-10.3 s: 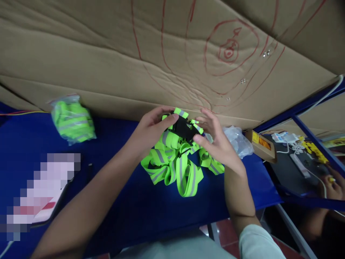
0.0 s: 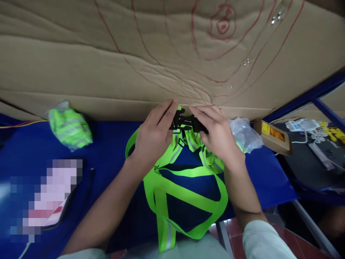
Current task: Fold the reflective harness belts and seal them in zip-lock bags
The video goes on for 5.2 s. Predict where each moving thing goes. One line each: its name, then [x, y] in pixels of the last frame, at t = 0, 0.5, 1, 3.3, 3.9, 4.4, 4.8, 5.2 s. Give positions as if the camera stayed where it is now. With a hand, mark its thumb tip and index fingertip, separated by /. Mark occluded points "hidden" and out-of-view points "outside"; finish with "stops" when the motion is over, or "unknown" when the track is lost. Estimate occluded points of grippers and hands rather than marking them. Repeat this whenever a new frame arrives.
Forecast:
neon green reflective harness with black buckle: [181, 176] [180, 172] [179, 172] [186, 152] [180, 159] [179, 158] [179, 156] [179, 153]
left hand: [166, 124]/[183, 101] [173, 128]/[184, 107] [183, 148]/[186, 117] [182, 160]/[195, 151] [192, 157]/[194, 151] [195, 133]/[189, 123] [193, 131]/[189, 126] [196, 134]/[190, 118]
right hand: [202, 127]/[183, 108] [192, 127]/[178, 102] [188, 130]/[183, 100] [214, 101]/[213, 82] [206, 104]/[210, 84] [184, 128]/[186, 99] [194, 116]/[188, 97] [191, 123]/[185, 108]

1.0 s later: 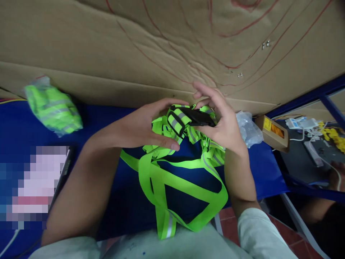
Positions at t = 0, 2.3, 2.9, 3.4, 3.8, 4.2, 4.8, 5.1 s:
neon green reflective harness with black buckle: [182, 165] [192, 145] [185, 152] [183, 151] [183, 149] [183, 146] [186, 150] [186, 150]
left hand: [188, 140]/[191, 106] [190, 154]/[203, 145] [201, 151]/[201, 145] [203, 124]/[195, 113] [201, 122]/[196, 116] [203, 126]/[198, 107] [209, 139]/[201, 121] [205, 138]/[200, 127]
right hand: [193, 121]/[191, 84] [231, 87]/[226, 66] [219, 91]/[224, 68] [191, 118]/[193, 83] [203, 105]/[198, 81] [200, 113]/[192, 95] [204, 123]/[197, 108] [205, 124]/[197, 108]

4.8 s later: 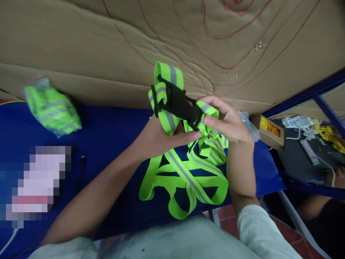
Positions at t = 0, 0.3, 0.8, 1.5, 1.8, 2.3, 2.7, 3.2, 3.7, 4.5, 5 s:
neon green reflective harness with black buckle: [182, 147] [182, 148] [179, 143] [175, 141] [183, 145] [183, 143] [176, 143] [187, 148] [191, 142] [182, 139] [183, 130]
left hand: [204, 136]/[197, 120] [201, 135]/[196, 125] [192, 119]/[183, 117] [182, 104]/[171, 106] [188, 122]/[186, 123] [188, 116]/[185, 100] [183, 106]/[177, 111] [173, 145]/[178, 75] [193, 108]/[198, 106] [192, 119]/[189, 116] unknown
right hand: [199, 121]/[193, 107] [200, 122]/[193, 108] [204, 108]/[188, 118] [182, 119]/[181, 99] [226, 99]/[229, 69] [212, 110]/[209, 78] [207, 126]/[198, 86] [230, 111]/[228, 77] [217, 104]/[221, 88] [203, 146]/[192, 108] [198, 112]/[193, 109]

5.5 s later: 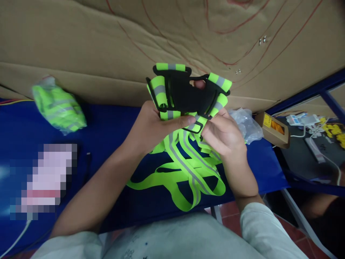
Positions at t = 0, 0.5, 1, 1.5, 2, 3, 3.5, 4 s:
neon green reflective harness with black buckle: [188, 122] [187, 122] [192, 126] [195, 127] [194, 128] [192, 118] [193, 125] [198, 128]
left hand: [197, 122]/[193, 107] [200, 128]/[195, 115] [204, 134]/[202, 120] [211, 166]/[218, 154] [211, 152]/[222, 150] [206, 136]/[206, 125] [204, 128]/[215, 116] [212, 137]/[214, 130]
right hand: [202, 107]/[190, 98] [192, 137]/[187, 100] [199, 121]/[195, 105] [214, 125]/[205, 105] [222, 126]/[199, 126] [210, 138]/[192, 121] [214, 133]/[196, 132] [199, 130]/[198, 106]

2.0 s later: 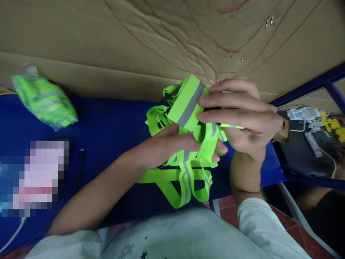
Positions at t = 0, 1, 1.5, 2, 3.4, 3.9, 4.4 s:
neon green reflective harness with black buckle: [191, 122] [190, 111] [191, 119] [196, 122] [189, 127] [198, 109] [189, 114]
left hand: [210, 148]/[222, 146] [205, 130]/[205, 119] [203, 122]/[215, 108] [211, 131]/[214, 125] [206, 147]/[213, 135] [208, 136]/[213, 129] [208, 127]/[209, 118]
right hand: [223, 119]/[197, 120] [209, 133]/[189, 114] [214, 128]/[194, 127] [198, 124]/[196, 97] [198, 138]/[195, 107] [212, 123]/[203, 97] [207, 123]/[202, 69]

